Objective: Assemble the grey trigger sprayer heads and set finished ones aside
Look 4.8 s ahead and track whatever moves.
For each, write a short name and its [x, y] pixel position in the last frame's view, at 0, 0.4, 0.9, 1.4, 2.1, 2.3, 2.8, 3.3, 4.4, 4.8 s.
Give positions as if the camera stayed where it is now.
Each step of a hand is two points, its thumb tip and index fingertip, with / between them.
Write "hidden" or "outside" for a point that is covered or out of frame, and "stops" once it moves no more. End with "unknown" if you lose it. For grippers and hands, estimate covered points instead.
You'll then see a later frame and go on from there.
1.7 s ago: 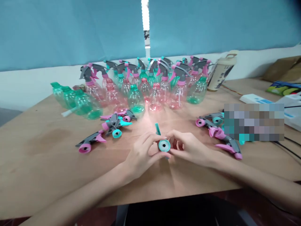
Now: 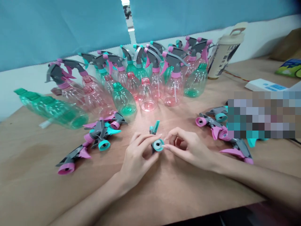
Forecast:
grey sprayer head with teal collar: [157, 143] [158, 142] [152, 138] stops
small white gasket disc: [159, 146] hidden hidden hidden hidden hidden hidden hidden [151, 142] [151, 142]
left hand: [158, 149]/[163, 139] [159, 151]/[163, 139] [152, 146]/[156, 134] [151, 146]/[157, 131] [153, 147]/[155, 131] [153, 147]/[158, 132] [152, 147]/[156, 131] [154, 147]/[160, 140] [155, 147]/[153, 138] [155, 147]/[154, 137]
right hand: [166, 148]/[167, 145] [163, 149]/[165, 143] [156, 142]/[155, 133] [150, 142]/[147, 133] [148, 141]/[147, 130] [149, 146]/[147, 133] [150, 136]/[147, 130] [148, 140]/[147, 135] [162, 144]/[157, 152] [161, 142]/[153, 149]

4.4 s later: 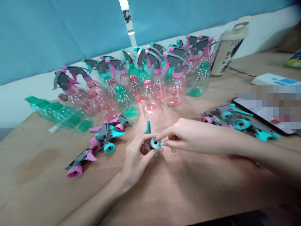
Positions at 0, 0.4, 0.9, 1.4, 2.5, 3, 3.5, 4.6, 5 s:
grey sprayer head with teal collar: [154, 141] [154, 141] [153, 140] [155, 140] [154, 142] [156, 142] [155, 143] [154, 135] [154, 135]
left hand: [160, 148]/[157, 139] [159, 149]/[158, 139] [158, 148]/[158, 137] [160, 150]/[159, 139] [160, 153]/[162, 140] [161, 153]/[163, 142] [161, 153]/[162, 146] [155, 150]/[161, 137] [156, 150]/[162, 137]
right hand: [166, 145]/[162, 153] [166, 143]/[158, 151] [166, 141]/[161, 153] [164, 141]/[153, 147] [159, 148]/[154, 148] [160, 146]/[157, 149] [163, 143]/[158, 150] [159, 146]/[156, 148] [159, 146]/[157, 148]

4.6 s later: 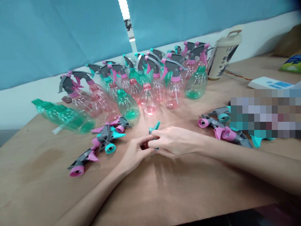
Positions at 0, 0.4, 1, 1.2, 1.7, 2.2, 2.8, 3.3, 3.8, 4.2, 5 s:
grey sprayer head with teal collar: [153, 136] [153, 136] [154, 140] [153, 139] [148, 134] [145, 132] [146, 132] [147, 133] [149, 136] [156, 143] [158, 144]
small white gasket disc: hidden hidden hidden hidden hidden [162, 143] [160, 144] [161, 151] [162, 137] [161, 142] [159, 145]
left hand: [154, 150]/[160, 138] [155, 150]/[161, 138] [158, 149]/[156, 148] [158, 148]/[157, 144] [152, 140]/[151, 130] [150, 138]/[148, 129] [151, 139]/[148, 129] [152, 140]/[149, 131] [154, 144]/[152, 133] [162, 152]/[160, 140] [163, 152]/[161, 142]
right hand: [158, 147]/[155, 148] [158, 146]/[156, 149] [162, 142]/[160, 149] [162, 140]/[159, 146] [163, 134]/[168, 134] [167, 138]/[169, 139] [162, 149]/[158, 138] [162, 158]/[162, 153] [165, 140]/[165, 140] [163, 144]/[163, 139] [166, 142]/[165, 143]

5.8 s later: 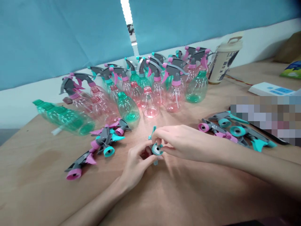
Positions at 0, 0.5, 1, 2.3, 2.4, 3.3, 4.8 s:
right hand: [164, 147]/[159, 147] [161, 150]/[156, 146] [163, 149]/[159, 147] [160, 147]/[157, 144] [163, 146]/[159, 144] [161, 145]/[154, 141] [163, 142]/[165, 139]

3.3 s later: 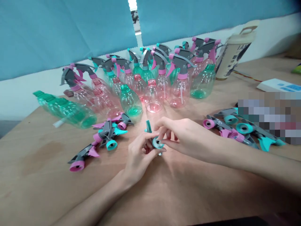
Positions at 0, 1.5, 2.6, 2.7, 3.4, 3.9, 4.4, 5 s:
grey sprayer head with teal collar: [155, 141] [159, 142] [212, 135] [212, 136] [210, 139] stops
grey sprayer head with teal collar: [109, 135] [109, 135] [109, 135] [109, 135] [109, 135] [109, 135] [116, 141] [118, 145]
left hand: [162, 149]/[160, 137] [162, 150]/[162, 139] [211, 147]/[207, 138] [212, 151]/[206, 138] [153, 153]/[154, 145] [106, 148]/[118, 138] [117, 148]/[117, 136] [113, 149]/[111, 135]
right hand: [165, 140]/[158, 135] [168, 136]/[169, 133] [198, 102]/[193, 96] [197, 103]/[192, 96] [175, 142]/[170, 132] [157, 159]/[154, 155] [143, 162]/[142, 154] [121, 156]/[122, 145]

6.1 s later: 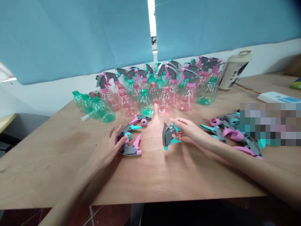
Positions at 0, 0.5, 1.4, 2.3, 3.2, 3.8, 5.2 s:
grey sprayer head with teal collar: [169, 136] [172, 132] [181, 126] [169, 133] [169, 132] [175, 133] [177, 135]
grey sprayer head with pink collar: [132, 149] [139, 148] [135, 149] stops
left hand: [125, 139]/[122, 127] [145, 130]/[141, 119] [183, 139]/[180, 120] [173, 138]/[174, 130] [174, 139]/[175, 129] [176, 140]/[180, 130] [180, 143]/[180, 141]
right hand: [171, 121]/[172, 129] [176, 118]/[174, 129] [180, 131]/[180, 122] [174, 138]/[175, 135] [177, 138]/[171, 136] [176, 141]/[172, 136] [173, 145]/[176, 140]

